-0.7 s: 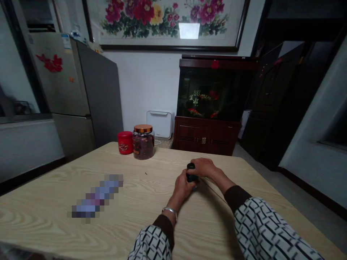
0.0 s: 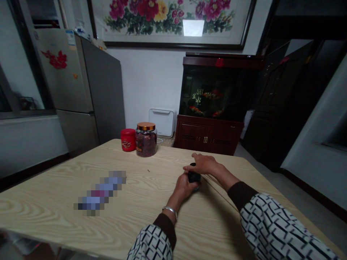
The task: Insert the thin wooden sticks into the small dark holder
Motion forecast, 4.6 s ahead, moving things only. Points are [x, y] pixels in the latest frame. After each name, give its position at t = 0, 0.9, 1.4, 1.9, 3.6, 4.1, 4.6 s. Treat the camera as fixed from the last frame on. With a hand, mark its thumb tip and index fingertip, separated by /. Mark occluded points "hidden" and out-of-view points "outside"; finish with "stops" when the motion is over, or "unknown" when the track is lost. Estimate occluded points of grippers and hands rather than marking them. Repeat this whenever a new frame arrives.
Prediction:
small dark holder: [192, 168] [193, 177] stops
dark round lid: [194, 177] [208, 193] [204, 204] stops
thin wooden stick: hidden hidden hidden [217, 176] [204, 158] stops
thin wooden stick: hidden hidden hidden hidden hidden [229, 161] [219, 150]
right hand: [187, 168]/[192, 157] [204, 195]/[210, 188] [218, 193]/[217, 194] [215, 172]/[216, 170] [221, 188]/[222, 190] [222, 168]/[222, 167] [209, 158]/[210, 158]

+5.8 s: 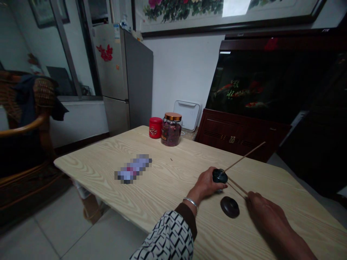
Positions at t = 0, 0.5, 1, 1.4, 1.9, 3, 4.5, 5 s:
thin wooden stick: hidden [268, 179] [282, 164] [269, 156] hidden hidden hidden hidden
right hand: [250, 200]/[249, 202] [259, 185]/[259, 183] [260, 166]/[262, 167] [249, 164]/[249, 164] [244, 173]/[237, 171] [273, 176]/[272, 174] [260, 203]/[257, 205] [267, 185]/[264, 183]

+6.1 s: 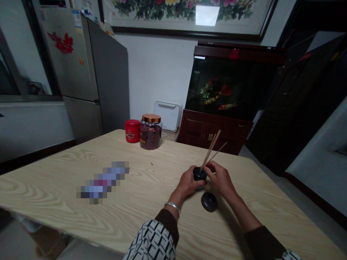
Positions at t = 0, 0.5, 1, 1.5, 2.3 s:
thin wooden stick: [227, 191] [228, 191] [239, 161] [231, 149] hidden
right hand: [206, 166]/[205, 168] [228, 191]/[227, 193] [237, 168]/[235, 165] [223, 155]/[222, 153] [212, 170]/[210, 170]

